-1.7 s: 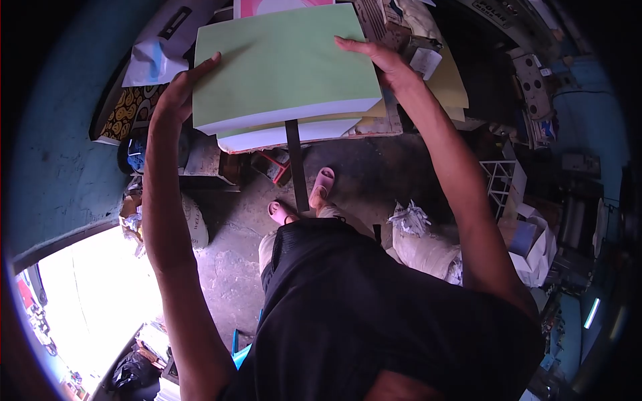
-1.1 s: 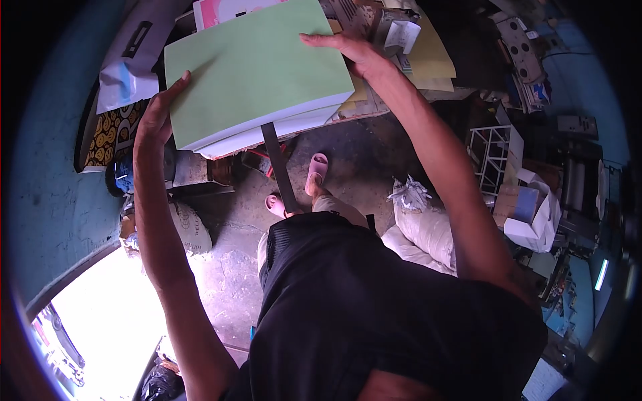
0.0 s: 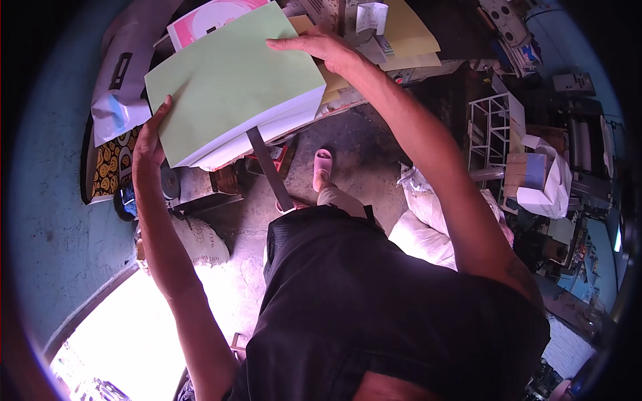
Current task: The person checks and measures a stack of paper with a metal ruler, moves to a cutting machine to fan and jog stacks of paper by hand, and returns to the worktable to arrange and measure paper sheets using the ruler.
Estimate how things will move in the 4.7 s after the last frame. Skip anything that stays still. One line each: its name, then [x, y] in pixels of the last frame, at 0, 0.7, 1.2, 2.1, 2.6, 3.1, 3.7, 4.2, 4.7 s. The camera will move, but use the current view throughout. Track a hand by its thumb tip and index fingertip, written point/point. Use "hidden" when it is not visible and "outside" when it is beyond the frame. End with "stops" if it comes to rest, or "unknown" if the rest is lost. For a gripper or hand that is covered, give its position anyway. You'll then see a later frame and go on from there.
thick green-topped paper stack: [235, 83] [230, 84] [233, 87] [231, 89] [234, 88] [235, 85] [230, 81] [229, 78] [222, 86]
left hand: [167, 98]/[178, 100] [171, 101]/[183, 102] [168, 100]/[180, 101] [214, 149]/[190, 148] [212, 150]/[195, 147] [211, 150]/[195, 148] [186, 97]/[175, 80] [204, 97]/[186, 75] [194, 165]/[144, 158]
right hand: [271, 49]/[279, 46] [270, 48]/[277, 48] [272, 47]/[276, 48] [269, 48]/[278, 44] [268, 49]/[275, 44] [269, 50]/[276, 45] [270, 48]/[277, 42] [259, 53]/[281, 20] [174, 63]/[182, 24]

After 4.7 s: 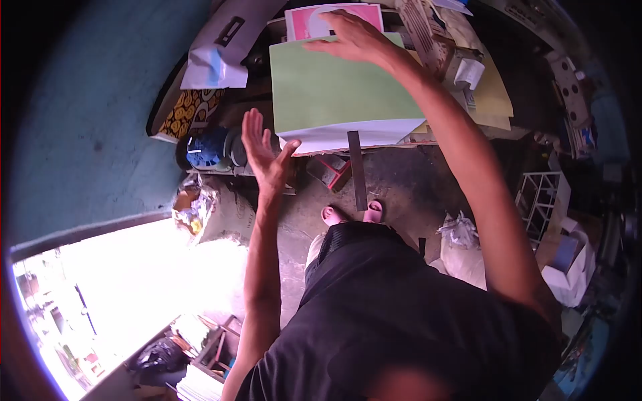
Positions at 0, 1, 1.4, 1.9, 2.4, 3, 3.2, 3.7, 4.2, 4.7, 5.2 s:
thick green-topped paper stack: [343, 84] [335, 85] [355, 86] [356, 89] [353, 88] [352, 86] [350, 86] [352, 85] [348, 83] [345, 84] [353, 81]
left hand: [299, 140]/[251, 113] [303, 131]/[269, 111] [262, 117]/[267, 98] [258, 107]/[273, 97] [261, 107]/[274, 97] [312, 131]/[296, 106] [312, 131]/[303, 113] [313, 131]/[299, 110] [316, 135]/[266, 104] [318, 129]/[275, 106] [299, 122]/[270, 99]
right hand: [311, 46]/[324, 17] [287, 52]/[307, 44] [420, 64]/[438, 45] [426, 90]/[413, 90] [424, 93]/[411, 87] [426, 102]/[419, 90] [426, 102]/[419, 91] [428, 102]/[420, 91] [424, 110]/[418, 95] [423, 110]/[420, 96] [426, 110]/[424, 98]

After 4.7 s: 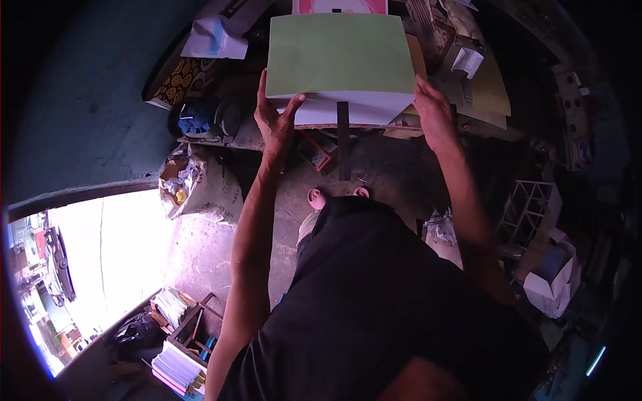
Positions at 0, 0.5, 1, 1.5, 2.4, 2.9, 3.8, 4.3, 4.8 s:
metal ruler: [343, 140] [343, 140] [343, 140] [362, 158] [318, 69] [300, 79] stops
yellow paper sheet: [490, 88] [490, 88] [490, 88] [490, 88] [490, 88] [490, 88] [494, 83] [564, 128] [579, 105]
left hand: [308, 94]/[268, 71] [288, 82]/[263, 58] [318, 71]/[311, 67] [315, 81]/[310, 71] [320, 68]/[313, 55] [307, 74]/[325, 31] [471, 156]/[476, 143] [495, 176]/[494, 150] [523, 133]/[511, 103]
right hand: [416, 88]/[415, 76] [418, 87]/[419, 78] [369, 142]/[377, 135] [364, 208]/[353, 222] [311, 140]/[297, 151] [413, 185]/[401, 192] [500, 110]/[498, 112] [573, 134]/[573, 132] unknown

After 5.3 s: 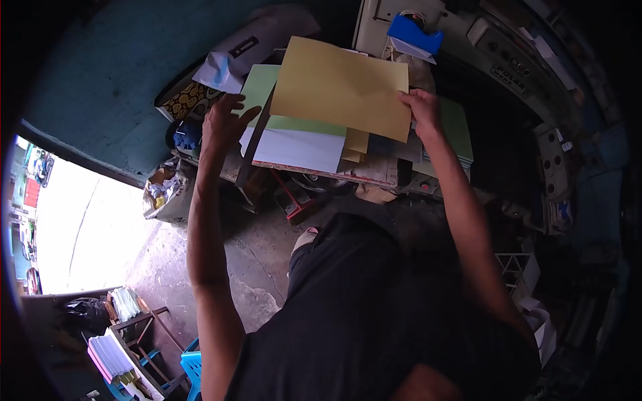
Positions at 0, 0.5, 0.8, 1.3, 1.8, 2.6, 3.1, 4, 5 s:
metal ruler: [258, 130] [265, 112] [267, 103] [288, 114] [290, 113] [284, 116] [285, 115] [259, 117] hidden
yellow paper sheet: [341, 90] [349, 105] [337, 100] [324, 99] [325, 99] [322, 101] [323, 102] [353, 90] [353, 90]
left hand: [257, 110]/[241, 98] [255, 140]/[263, 144] [256, 137]/[263, 140] [273, 150]/[282, 155] [275, 152]/[285, 157] [272, 157]/[280, 160] [273, 154]/[281, 158] [319, 236]/[314, 232] [464, 168]/[457, 169]
right hand: [399, 92]/[401, 96] [401, 103]/[405, 105] [387, 94]/[391, 97] [373, 97]/[377, 99] [368, 97]/[370, 99] [363, 96]/[363, 97] [363, 96]/[365, 96] [464, 175]/[463, 176] [477, 165]/[472, 159]

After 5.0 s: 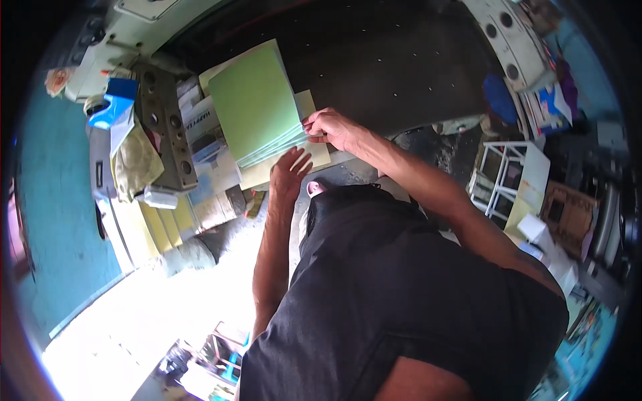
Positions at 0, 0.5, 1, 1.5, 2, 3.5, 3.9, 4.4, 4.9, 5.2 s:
thinner green-topped paper stack: [255, 103] [250, 103] [250, 100] [252, 97] [251, 96] [370, 70] [366, 72] [385, 49] [395, 55] [391, 58]
left hand: [292, 151]/[296, 146] [273, 131]/[283, 135] [271, 133]/[279, 131] [269, 133]/[274, 134] [266, 129]/[276, 134] [353, 75]/[334, 79] [350, 67]/[340, 70] [352, 77]/[342, 69] [365, 61]/[350, 51] [362, 66]/[351, 60]
right hand: [309, 132]/[302, 126] [321, 141]/[312, 137] [317, 150]/[306, 137] [310, 121]/[319, 134] [312, 127]/[305, 123] [402, 66]/[404, 52] [397, 57]/[401, 55] [445, 65]/[442, 39] [445, 50]/[451, 36] [440, 55]/[445, 42]

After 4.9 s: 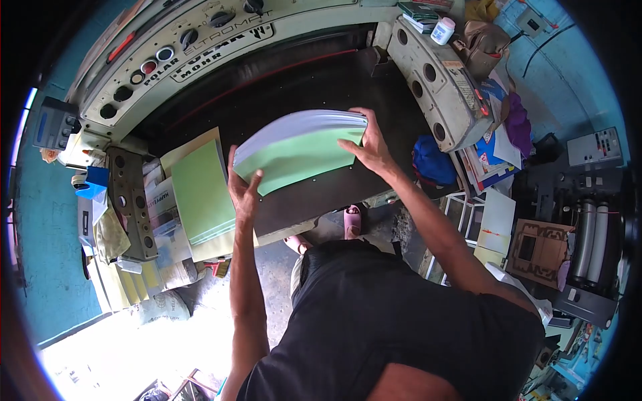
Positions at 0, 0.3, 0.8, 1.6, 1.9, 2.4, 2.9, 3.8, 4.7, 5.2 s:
thinner green-topped paper stack: [299, 148] [298, 150] [300, 147] [303, 161] [310, 156] [303, 141] [298, 133] [299, 140] stops
left hand: [262, 166]/[252, 155] [265, 168]/[257, 161] [274, 168]/[266, 165] [268, 158]/[271, 162] [279, 149]/[270, 151] [262, 142]/[261, 146] [266, 147]/[243, 126] [273, 155]/[261, 148] [250, 144]/[243, 147] [285, 158]/[281, 162]
right hand: [340, 137]/[349, 118] [339, 142]/[345, 125] [340, 151]/[342, 137] [331, 139]/[340, 127] [329, 136]/[334, 126] [339, 114]/[348, 120] [341, 121]/[350, 87] [348, 125]/[331, 111] [332, 146]/[334, 140] [332, 146]/[332, 149]

